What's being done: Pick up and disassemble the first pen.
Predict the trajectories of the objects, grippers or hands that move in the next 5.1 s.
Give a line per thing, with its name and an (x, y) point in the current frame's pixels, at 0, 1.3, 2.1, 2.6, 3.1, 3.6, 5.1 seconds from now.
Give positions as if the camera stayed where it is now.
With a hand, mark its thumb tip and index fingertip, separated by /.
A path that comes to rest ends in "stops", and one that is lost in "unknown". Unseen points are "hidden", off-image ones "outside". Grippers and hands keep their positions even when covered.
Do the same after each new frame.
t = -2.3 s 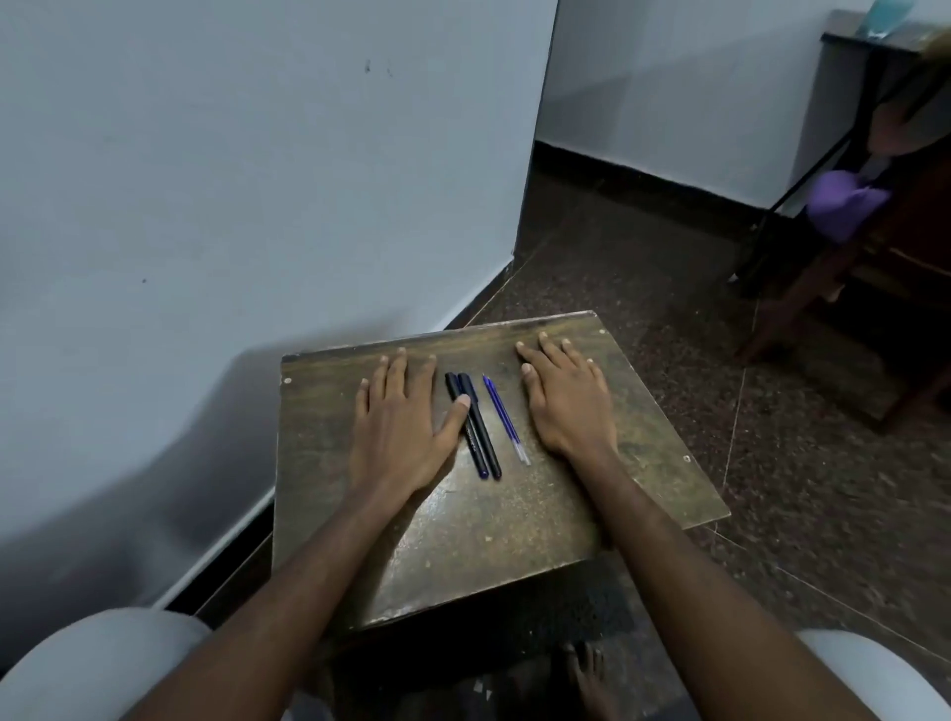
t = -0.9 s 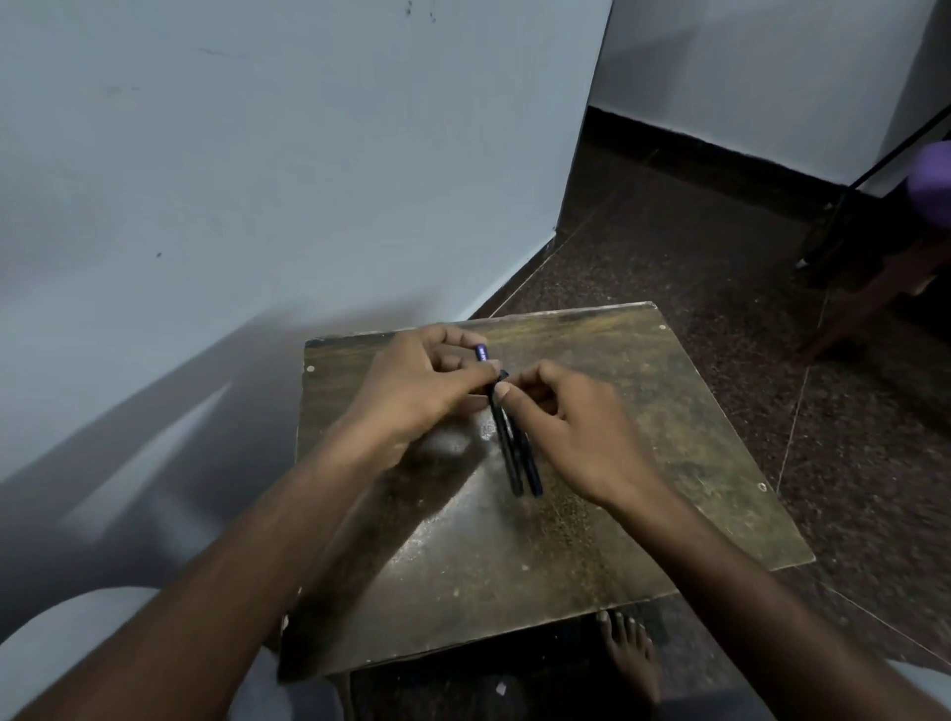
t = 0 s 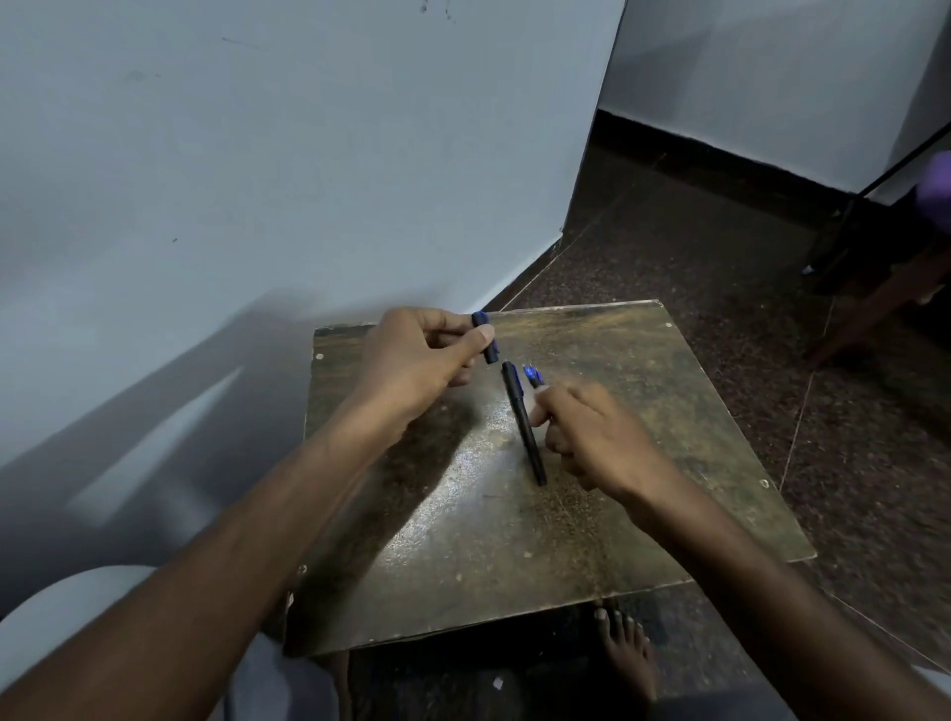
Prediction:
black pen barrel: (557, 416) (527, 432) (527, 431) (530, 429) (549, 443) (554, 442) (526, 471)
black and blue pen cap: (484, 337) hidden hidden hidden (482, 371) stops
blue-tipped pen grip section: (533, 376) (514, 347) (520, 353) (520, 355) (484, 311) (489, 416) hidden
blue ink refill: hidden hidden hidden hidden (521, 377) (522, 373) (539, 365)
left hand: (488, 332)/(479, 335) (541, 340)/(517, 354) (546, 357)/(504, 317) (532, 361)/(505, 329) (495, 308)/(479, 298) (505, 413)/(463, 367) (535, 410)/(513, 399)
right hand: (541, 386)/(532, 426) (503, 412)/(517, 407) (498, 416)/(529, 415) (502, 419)/(531, 415) (506, 439)/(550, 429) (511, 432)/(554, 425) (523, 372)/(531, 371)

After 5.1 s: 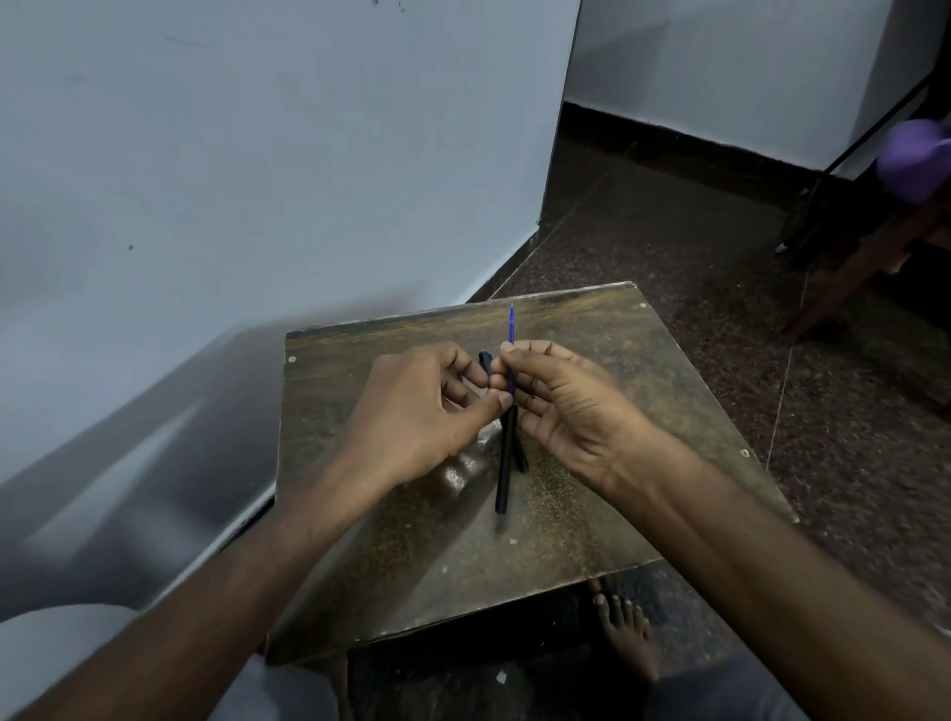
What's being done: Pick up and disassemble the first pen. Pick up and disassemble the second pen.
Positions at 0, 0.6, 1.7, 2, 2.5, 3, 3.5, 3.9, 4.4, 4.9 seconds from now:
black pen barrel: (507, 458) (496, 423) (489, 399) (488, 397) (492, 403) (488, 422) (478, 418) (477, 407) stops
blue ink refill: (511, 349) (601, 299) hidden hidden hidden hidden hidden hidden hidden hidden
blue ink refill: hidden (539, 404) (539, 404) (539, 404) (559, 402) (526, 413) (515, 383) (535, 355) (536, 341) (525, 291)
left hand: (510, 395)/(488, 386) (515, 390)/(507, 382) (498, 366)/(496, 367) (499, 363)/(494, 366) (501, 370)/(498, 371) (502, 395)/(498, 393) (487, 390)/(486, 387) (487, 383)/(484, 384) stops
right hand: (495, 357)/(503, 355) (593, 285)/(595, 291) (530, 389)/(545, 392) (546, 382)/(560, 388) (554, 394)/(579, 400) (575, 333)/(578, 360) (523, 399)/(529, 394) (540, 363)/(540, 362) (548, 335)/(553, 343) (528, 290)/(523, 311)

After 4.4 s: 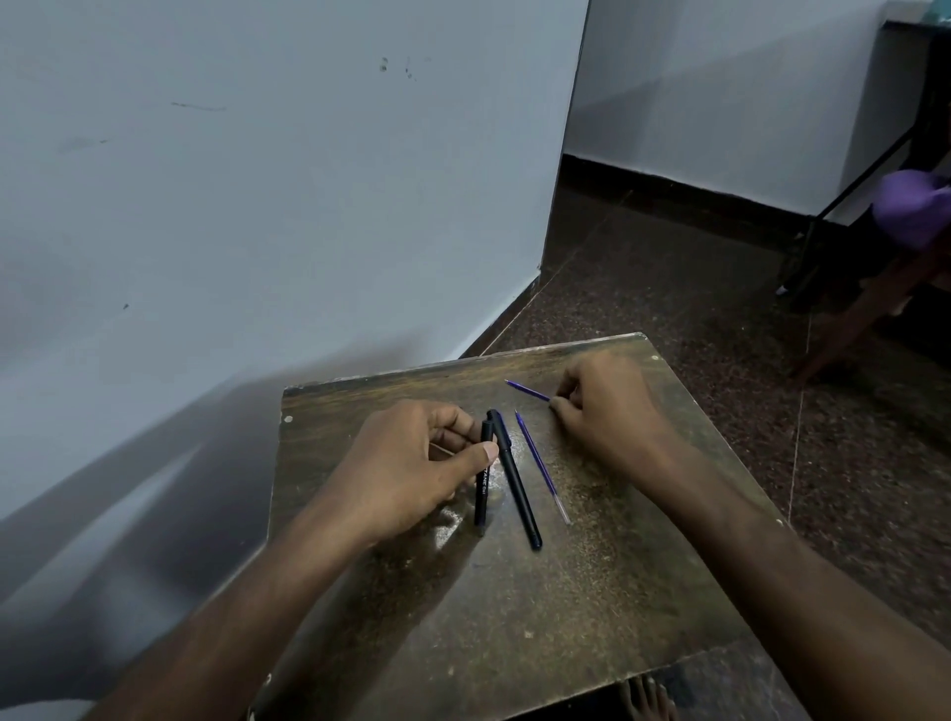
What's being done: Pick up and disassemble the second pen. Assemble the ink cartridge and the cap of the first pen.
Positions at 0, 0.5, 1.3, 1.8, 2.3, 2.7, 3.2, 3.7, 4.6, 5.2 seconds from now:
black pen barrel: (484, 473) (486, 476) (450, 448) (454, 454) (466, 452) (475, 461) (466, 463) (468, 463) (468, 463) (475, 469)
blue-tipped pen grip section: (482, 494) (482, 494) (482, 494) (471, 468) (546, 333) (533, 344) (531, 351) (528, 357) (498, 384) (505, 392)
blue ink refill: (547, 398) (537, 352) (461, 386) (465, 384) (486, 388) (504, 397) (497, 400) (503, 406) hidden hidden
left hand: (497, 446)/(493, 447) (502, 450)/(497, 447) (465, 425)/(462, 426) (469, 427)/(467, 430) (482, 429)/(482, 429) (493, 439)/(495, 437) (490, 440)/(489, 441) (489, 442)/(492, 437) (490, 428)/(491, 431) (494, 431)/(499, 434)
right hand: (559, 391)/(564, 399) (539, 349)/(534, 370) (472, 492)/(476, 435) (472, 477)/(482, 465) (539, 346)/(532, 345) (533, 353)/(525, 350) (524, 360)/(528, 364) (522, 358)/(527, 368) (486, 398)/(499, 408) (512, 360)/(491, 381)

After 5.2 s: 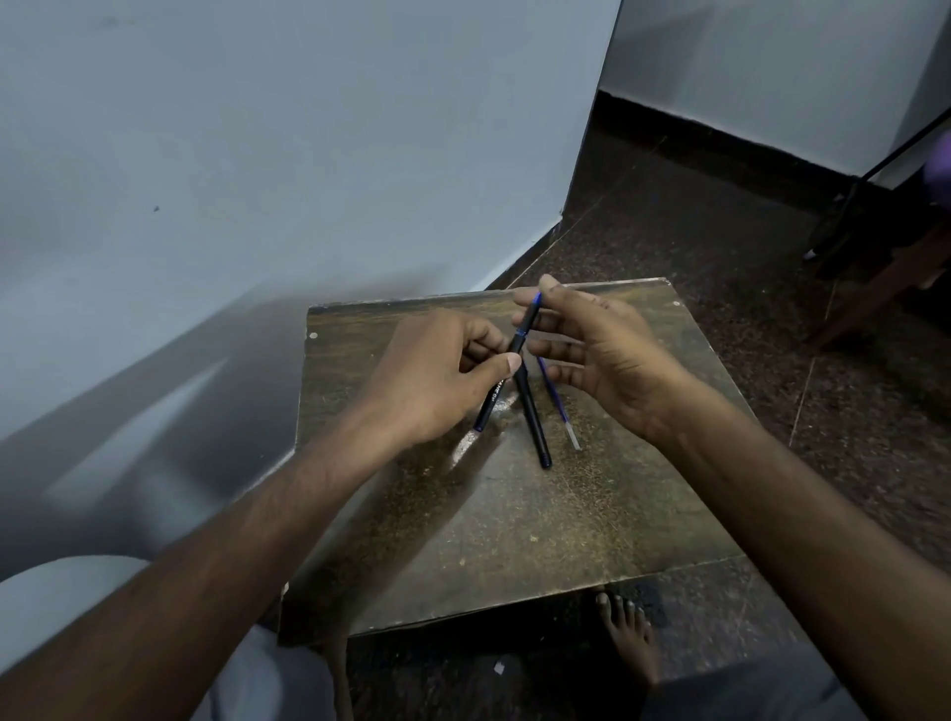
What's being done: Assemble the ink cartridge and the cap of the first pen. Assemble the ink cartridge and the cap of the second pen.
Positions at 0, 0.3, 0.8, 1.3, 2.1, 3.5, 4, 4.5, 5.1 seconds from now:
black pen barrel: (495, 391) (496, 390) (496, 393) (503, 391) (510, 387) (524, 416) (519, 397) (513, 398) (492, 429)
black and blue pen cap: hidden hidden hidden hidden hidden (458, 299) (491, 329) (502, 318) (482, 362)
blue-tipped pen grip section: (530, 317) (527, 320) (525, 327) (529, 327) (523, 307) (491, 354) hidden hidden hidden
left hand: (515, 357)/(520, 360) (516, 361)/(520, 365) (518, 364)/(523, 365) (520, 362)/(527, 368) (524, 356)/(523, 353) (461, 293)/(454, 279) (494, 319)/(489, 314) (507, 313)/(504, 298) (494, 359)/(483, 344)
right hand: (539, 288)/(516, 308) (533, 298)/(530, 310) (530, 305)/(522, 316) (530, 298)/(535, 321) (525, 307)/(510, 331) (502, 394)/(504, 394) (506, 382)/(511, 378) (498, 370)/(505, 376) (520, 389)/(543, 392)

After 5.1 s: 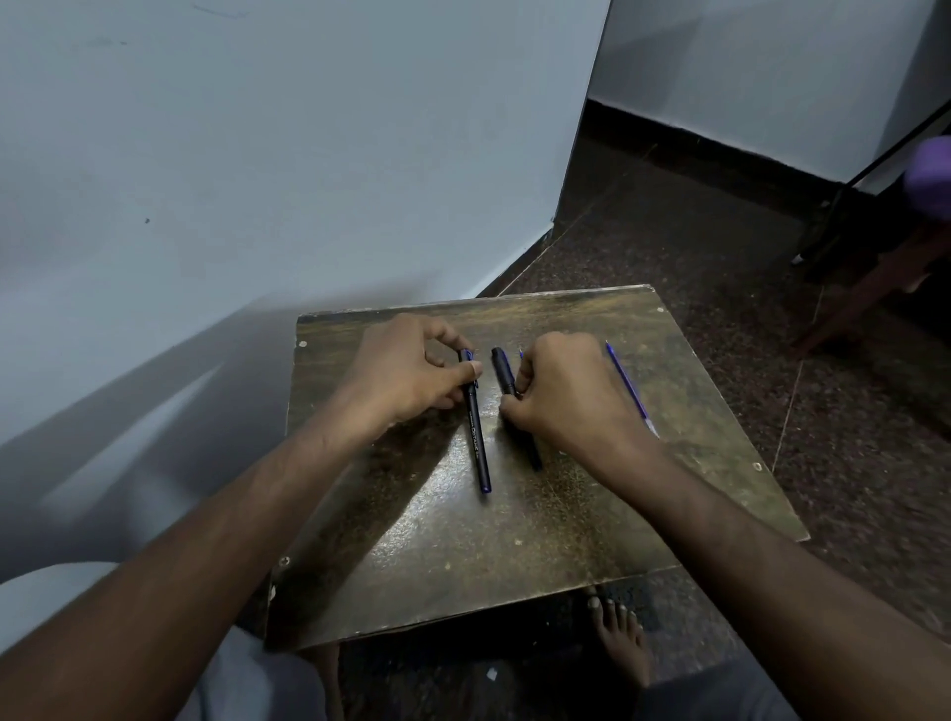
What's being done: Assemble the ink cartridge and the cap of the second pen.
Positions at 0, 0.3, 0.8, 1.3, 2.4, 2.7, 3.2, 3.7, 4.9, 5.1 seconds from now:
black pen barrel: (477, 434) (514, 419) stops
black pen barrel: (520, 412) (563, 381) (540, 384) (508, 397) (567, 403) (555, 409) (514, 405) (507, 406) (507, 397) (498, 401)
black and blue pen cap: (468, 369) (495, 356) (494, 368) stops
black and blue pen cap: (502, 366) (543, 325) (518, 329) (492, 326) (463, 360) (469, 375) stops
blue-tipped pen grip section: hidden hidden hidden hidden (539, 337) (522, 349) (497, 324) (479, 319) (494, 319) (481, 322)
left hand: (479, 366)/(469, 351) (507, 355)/(495, 347) (501, 307)/(499, 321) (489, 318)/(495, 316) (470, 349)/(453, 342) (480, 358)/(463, 355) (495, 317)/(514, 314) (484, 304)/(494, 306) (512, 317)/(469, 283) (511, 303)/(451, 278)
right hand: (505, 395)/(528, 398) (548, 360)/(567, 369) (528, 368)/(543, 371) (486, 352)/(488, 370) (540, 369)/(525, 384) (536, 383)/(512, 389) (499, 367)/(476, 376) (488, 369)/(485, 381) (474, 384)/(506, 383) (464, 395)/(503, 392)

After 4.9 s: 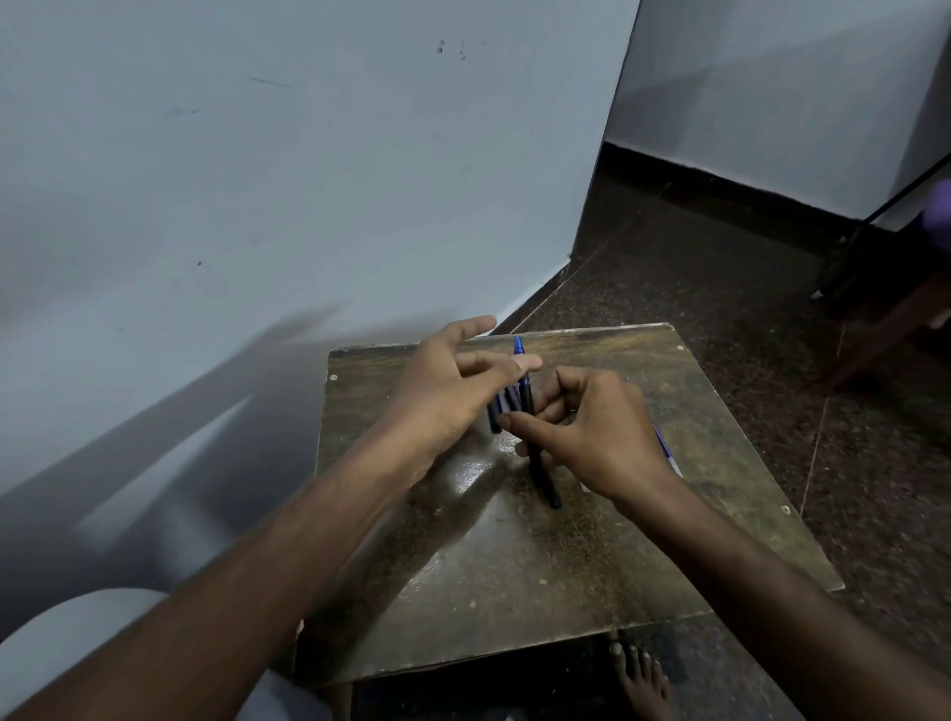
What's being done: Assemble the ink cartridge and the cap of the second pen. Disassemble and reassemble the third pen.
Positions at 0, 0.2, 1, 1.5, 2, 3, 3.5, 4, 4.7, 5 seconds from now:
black pen barrel: (532, 434) (524, 439) (531, 450) (557, 437) (553, 429) (522, 386) (514, 385) (508, 393) (536, 419) (535, 420)
blue ink refill: (581, 462) (581, 462) (581, 462) (581, 462) (581, 462) (581, 462) (581, 462) (578, 445) (629, 343) (619, 351)
blue-tipped pen grip section: (520, 358) (509, 361) (494, 335) (471, 414) (491, 431) (491, 431) (491, 431) hidden hidden hidden
blue ink refill: hidden hidden (511, 380) (538, 369) (553, 353) (675, 402) (659, 426) hidden hidden hidden
left hand: (538, 357)/(496, 323) (538, 345)/(478, 317) (503, 327)/(495, 328) (484, 409)/(465, 400) (515, 367)/(506, 370) (532, 374)/(525, 374) (523, 373)/(512, 370) (515, 385)/(510, 379) (541, 417)/(539, 406) (544, 416)/(541, 407)
right hand: (500, 421)/(531, 420) (491, 432)/(528, 429) (497, 428)/(506, 393) (524, 415)/(533, 393) (538, 368)/(528, 380) (649, 385)/(662, 400) (650, 384)/(663, 399) (558, 426)/(578, 446) (613, 322)/(606, 336) (597, 331)/(593, 344)

